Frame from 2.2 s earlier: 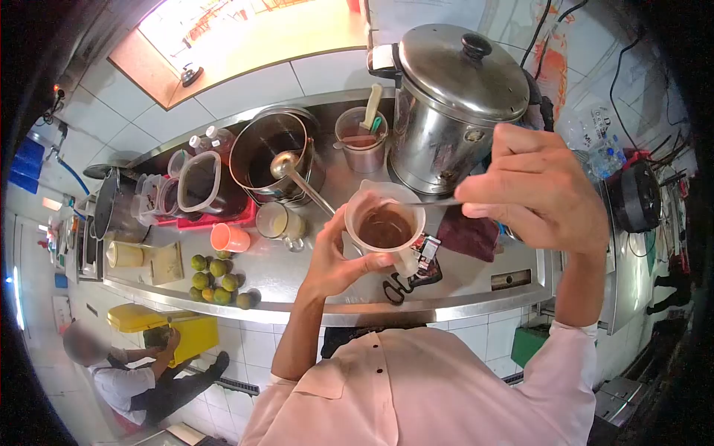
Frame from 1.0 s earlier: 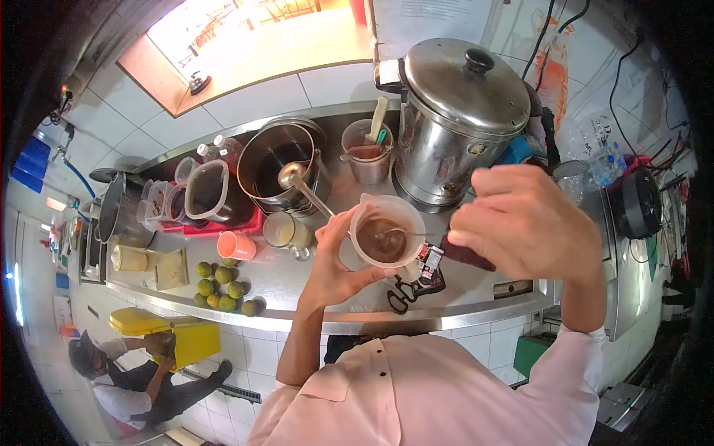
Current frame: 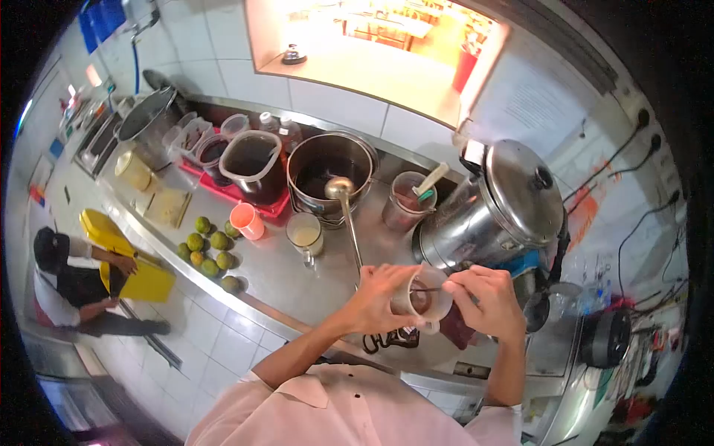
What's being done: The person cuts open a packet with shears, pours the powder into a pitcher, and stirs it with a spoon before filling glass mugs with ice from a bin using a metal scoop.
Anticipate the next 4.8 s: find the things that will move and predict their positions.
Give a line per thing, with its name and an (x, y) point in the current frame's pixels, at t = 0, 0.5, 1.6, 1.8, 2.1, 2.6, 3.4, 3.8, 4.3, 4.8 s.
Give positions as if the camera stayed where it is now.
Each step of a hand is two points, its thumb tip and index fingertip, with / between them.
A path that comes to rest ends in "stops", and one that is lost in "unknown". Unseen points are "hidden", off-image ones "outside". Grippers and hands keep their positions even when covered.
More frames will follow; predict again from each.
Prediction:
small clear plastic pitcher: (423, 295) (414, 301) (400, 268) stops
long metal spoon: (430, 290) (421, 308) (409, 267) (413, 275) (420, 286) (447, 232) hidden hidden hidden hidden
black and red powder packet: (406, 336) (406, 336) (406, 336) (406, 336) (406, 336) (406, 336) (406, 336) (406, 336) (409, 311) (420, 329)
left hand: (418, 326)/(418, 265) (408, 324)/(403, 276) (402, 284)/(380, 248) (393, 301)/(373, 264) (344, 315)/(338, 300) (308, 304)/(303, 295) (199, 270)/(204, 267) (181, 242)/(190, 237) (358, 347)/(365, 333) (392, 339)/(399, 325)
right hand: (451, 285)/(454, 285) (437, 296)/(439, 297) (421, 266)/(422, 265) (433, 290)/(435, 284) (439, 308)/(440, 301) (469, 271)/(459, 263) (342, 316)/(340, 315) (331, 339)/(330, 335) (402, 320)/(427, 331) (422, 334)/(433, 332)

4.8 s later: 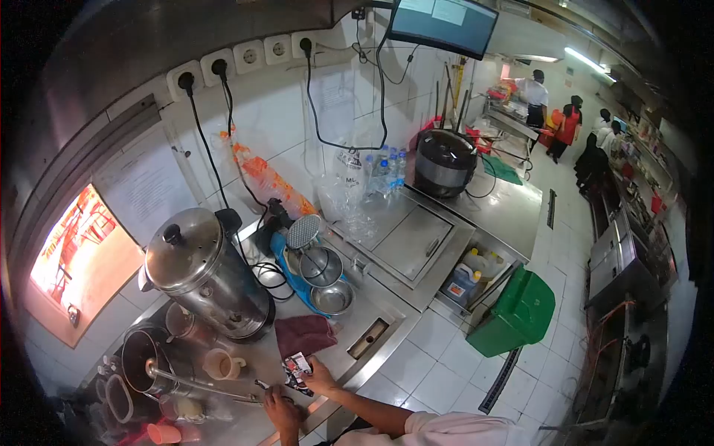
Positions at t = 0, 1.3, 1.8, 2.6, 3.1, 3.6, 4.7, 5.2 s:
black and red powder packet: (297, 370) (458, 419) (493, 391) (533, 335) hidden hidden hidden hidden
green trash bin lid: (527, 308) (527, 308) (527, 308) (527, 308) (524, 285) (522, 309) stops
left hand: (287, 399)/(277, 388) (304, 376)/(300, 371) (396, 377)/(390, 370) (479, 366)/(476, 366) (521, 321)/(522, 322) (423, 414)/(416, 416) outside/(256, 442) (199, 410)/(196, 413)
right hand: (298, 372)/(304, 362) (459, 417)/(462, 412) (496, 387)/(498, 382) (533, 336)/(537, 331) (544, 315)/(554, 301) (500, 375)/(497, 373) (288, 389)/(289, 387) (230, 378)/(239, 373)

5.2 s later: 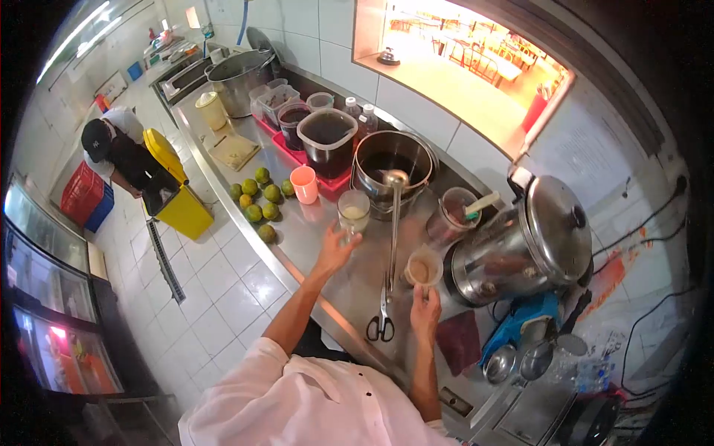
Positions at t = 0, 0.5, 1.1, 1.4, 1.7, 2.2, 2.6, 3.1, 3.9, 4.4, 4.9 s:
pair of clear glass mugs: hidden hidden hidden hidden hidden hidden hidden (227, 69) (217, 70) (205, 83) (193, 87)
clear glass mug: hidden hidden hidden hidden hidden hidden hidden (239, 62) (239, 62) (240, 63) (210, 23)
left hand: (361, 241)/(353, 233) (334, 242)/(339, 237) (228, 261)/(231, 270) (215, 262)/(218, 267) (181, 164)/(183, 166) (225, 91)/(229, 88) (214, 90)/(217, 91) (227, 75)/(225, 76) (216, 75)/(214, 80) (204, 92)/(203, 94) (189, 96)/(191, 96)
right hand: (417, 285)/(421, 290) (409, 283)/(419, 286) (262, 238)/(262, 234) (207, 185)/(208, 184) (206, 175)/(208, 176) (206, 166)/(214, 163) (210, 163)/(214, 167) (211, 138)/(215, 140) (232, 60)/(234, 53) (229, 59)/(238, 53) (199, 27)/(214, 18)

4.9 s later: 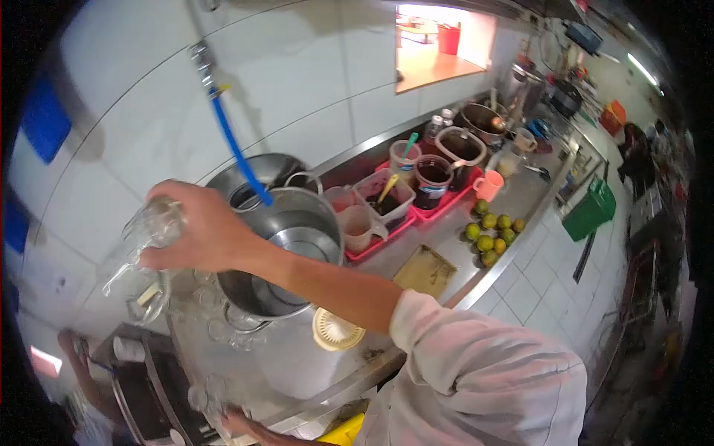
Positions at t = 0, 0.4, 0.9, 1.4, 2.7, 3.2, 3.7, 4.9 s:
pair of clear glass mugs: (209, 398) (346, 362) (559, 224) (525, 184) (539, 179) (505, 208) hidden (586, 150)
clear glass mug: (143, 248) (475, 201) (571, 243) (554, 199) (525, 183) hidden hidden (594, 165)
steel sliding ice bin lid: hidden hidden hidden hidden hidden (567, 120) hidden (550, 105)
left hand: (225, 409)/(221, 405) (266, 392)/(259, 390) (541, 245)/(538, 239) (537, 207)/(532, 203) (562, 188)/(554, 195) (510, 213)/(507, 219) unknown
right hand: (159, 264)/(160, 206) (522, 222)/(490, 211) (586, 251)/(567, 238) (559, 210)/(556, 189) (542, 183)/(529, 163) (576, 168)/(570, 166) unknown

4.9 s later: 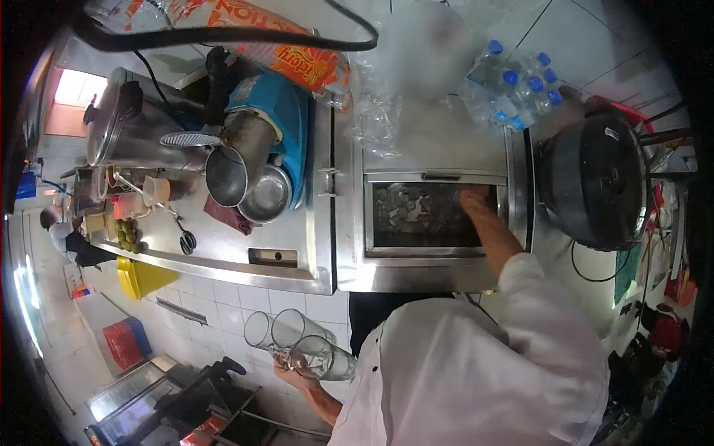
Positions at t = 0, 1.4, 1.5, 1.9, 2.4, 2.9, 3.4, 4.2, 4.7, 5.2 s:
pair of clear glass mugs: (279, 333) (363, 268) (367, 266) (394, 261) (420, 267) (421, 261) (407, 254) (334, 286) (334, 282) (349, 247)
clear glass mug: (326, 360) (378, 336) (376, 334) (385, 326) (402, 331) (412, 324) (403, 325) (367, 355) (367, 350) (389, 301)
metal ice scoop: hidden (428, 219) (438, 218) (475, 214) (480, 209) (496, 228) (508, 237) (437, 201) (409, 221) (447, 212)
left hand: (281, 352)/(286, 355) (346, 303)/(340, 298) (353, 297)/(349, 289) (378, 283)/(378, 274) (392, 290)/(387, 283) (393, 284)/(384, 285) (384, 281)/(372, 281) (335, 322)/(324, 326) (331, 320)/(320, 325) (348, 277)/(338, 280)
right hand: (453, 189)/(462, 175) (460, 223)/(464, 225) (473, 219)/(478, 222) (524, 202)/(532, 203) (530, 188)/(537, 188) (545, 206)/(553, 198) (564, 226)/(573, 207) (452, 196)/(456, 183) (436, 217)/(438, 213) (482, 210)/(488, 215)

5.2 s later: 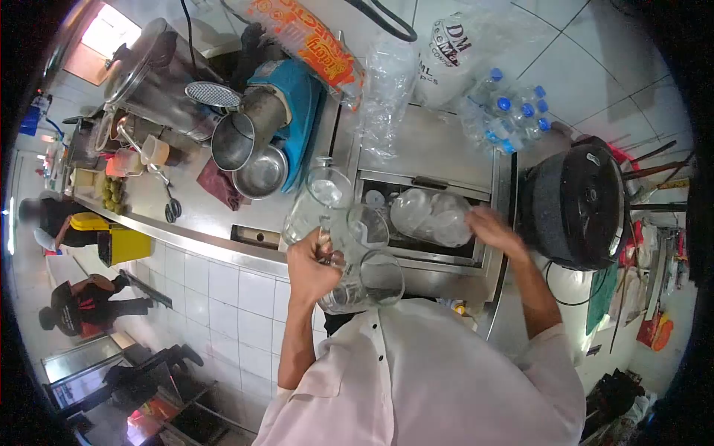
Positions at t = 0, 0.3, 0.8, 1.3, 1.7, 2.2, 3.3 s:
pair of clear glass mugs: (340, 216) (351, 203) (363, 189) (352, 180) (295, 208) (256, 282) (348, 225)
clear glass mug: (368, 282) (387, 269) (409, 247) (410, 242) (354, 279) (317, 347) (375, 297)
metal ice scoop: (431, 217) (463, 215) (485, 205) (502, 188) (433, 220) hidden (455, 210)
left hand: (332, 254)/(322, 254) (355, 233)/(345, 234) (369, 222)/(358, 228) (359, 223)/(350, 228) (307, 246)/(300, 258) (266, 316)/(258, 322) (337, 268)/(328, 270)
right hand: (464, 218)/(469, 225) (509, 195)/(520, 196) (524, 166)/(535, 171) (552, 150)/(552, 146) (461, 220)/(465, 210) (422, 211)/(426, 206) (499, 208)/(506, 214)

